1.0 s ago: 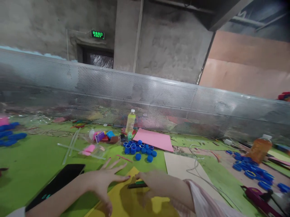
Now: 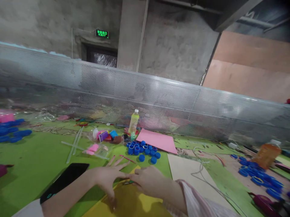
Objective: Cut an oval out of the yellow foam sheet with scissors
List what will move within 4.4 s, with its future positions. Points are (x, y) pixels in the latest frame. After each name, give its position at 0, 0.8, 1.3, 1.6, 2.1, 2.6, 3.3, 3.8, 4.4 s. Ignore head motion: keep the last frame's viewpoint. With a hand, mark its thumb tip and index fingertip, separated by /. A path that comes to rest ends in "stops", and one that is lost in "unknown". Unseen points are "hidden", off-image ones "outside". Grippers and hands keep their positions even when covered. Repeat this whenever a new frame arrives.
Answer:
yellow foam sheet: (131, 200) (131, 200) (131, 200) (131, 200) (131, 200) (143, 199) (146, 201) (146, 201) (147, 203)
green and black cutter: (129, 182) (129, 183) (135, 183) (141, 186) (143, 189) (143, 184) (149, 186) (152, 186) (157, 188)
left hand: (109, 212)/(134, 176) (119, 192)/(135, 176) (125, 194)/(134, 177) (125, 194)/(134, 176) (126, 195)/(133, 176) (133, 194)/(142, 172) (139, 196)/(141, 172) (139, 195)/(139, 171) (136, 195)/(137, 171)
right hand: (134, 185)/(131, 180) (135, 186)/(130, 182) (144, 188)/(139, 185) (151, 191)/(149, 191) (158, 200)/(150, 194) (151, 187)/(150, 185) (157, 189)/(156, 189) (160, 191)/(159, 190) (165, 193)/(164, 192)

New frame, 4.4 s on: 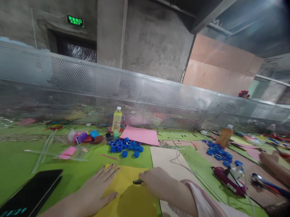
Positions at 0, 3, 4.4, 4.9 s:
yellow foam sheet: (128, 198) (138, 160) (118, 170) (106, 176)
yellow foam oval: hidden (114, 175) (105, 188) hidden
green and black cutter: (138, 181) (155, 146) (160, 148) (160, 148)
left hand: (117, 193)/(118, 169) (118, 189)/(122, 170) (89, 169)/(92, 156) (96, 150)/(99, 139)
right hand: (145, 184)/(144, 183) (150, 148)/(146, 151) (158, 141)/(160, 139) (109, 206)/(116, 153)

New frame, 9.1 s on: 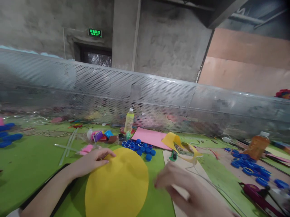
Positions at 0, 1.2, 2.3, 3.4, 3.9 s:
yellow foam oval: (117, 184) (116, 175) (93, 152) (124, 184) (127, 184)
beige sheet: (190, 178) (189, 186) (120, 193) (158, 191) (158, 191)
left hand: (108, 161)/(113, 158) (105, 154)/(110, 149) (87, 139)/(88, 130) (116, 165)/(122, 153) (114, 174)/(118, 166)

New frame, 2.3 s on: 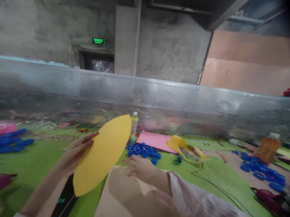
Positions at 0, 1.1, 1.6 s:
yellow foam oval: (103, 155) (133, 186) (136, 187)
beige sheet: (129, 196) (166, 194) (166, 194)
left hand: (97, 142)/(97, 134) (124, 167)/(129, 156) (123, 176)/(126, 168)
right hand: (128, 175)/(126, 167) (150, 183)/(146, 176) (154, 179)/(152, 173)

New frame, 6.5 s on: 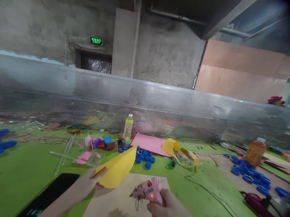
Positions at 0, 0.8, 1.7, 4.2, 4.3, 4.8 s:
yellow foam oval: (118, 168) (119, 164) (120, 164) hidden (116, 167) (115, 158)
pink hot glue gun: (150, 192) (150, 184) (154, 188) (134, 193) (135, 196) (133, 194)
left hand: (110, 169)/(110, 168) (112, 171)/(114, 176) (112, 171)/(113, 175) unknown
right hand: (151, 206)/(151, 203) (151, 199)/(155, 202) (159, 206)/(166, 213) (141, 212)/(141, 212) (143, 216)/(143, 216) (144, 210)/(149, 213)

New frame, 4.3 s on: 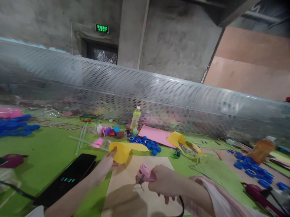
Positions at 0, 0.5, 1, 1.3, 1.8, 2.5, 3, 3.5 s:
yellow foam oval: (126, 151) (125, 144) (125, 142) (124, 138) (130, 141) (123, 140) (123, 144) (121, 145)
pink hot glue gun: (145, 174) (144, 172) (152, 162) (154, 165) (151, 165) (146, 158) (144, 159) (149, 158)
left hand: (119, 147)/(123, 150) (118, 147)/(120, 150) (118, 147)/(120, 148) (121, 147)/(124, 145) (124, 149)/(128, 149) (116, 148)/(118, 144) (117, 150)/(116, 147) (116, 150)/(116, 145)
right hand: (153, 189)/(152, 190) (154, 185)/(159, 186) (158, 175)/(152, 172) (157, 179)/(153, 175) (154, 178)/(148, 173) (147, 170)/(145, 168) (145, 169)/(143, 170) (151, 168)/(150, 168)

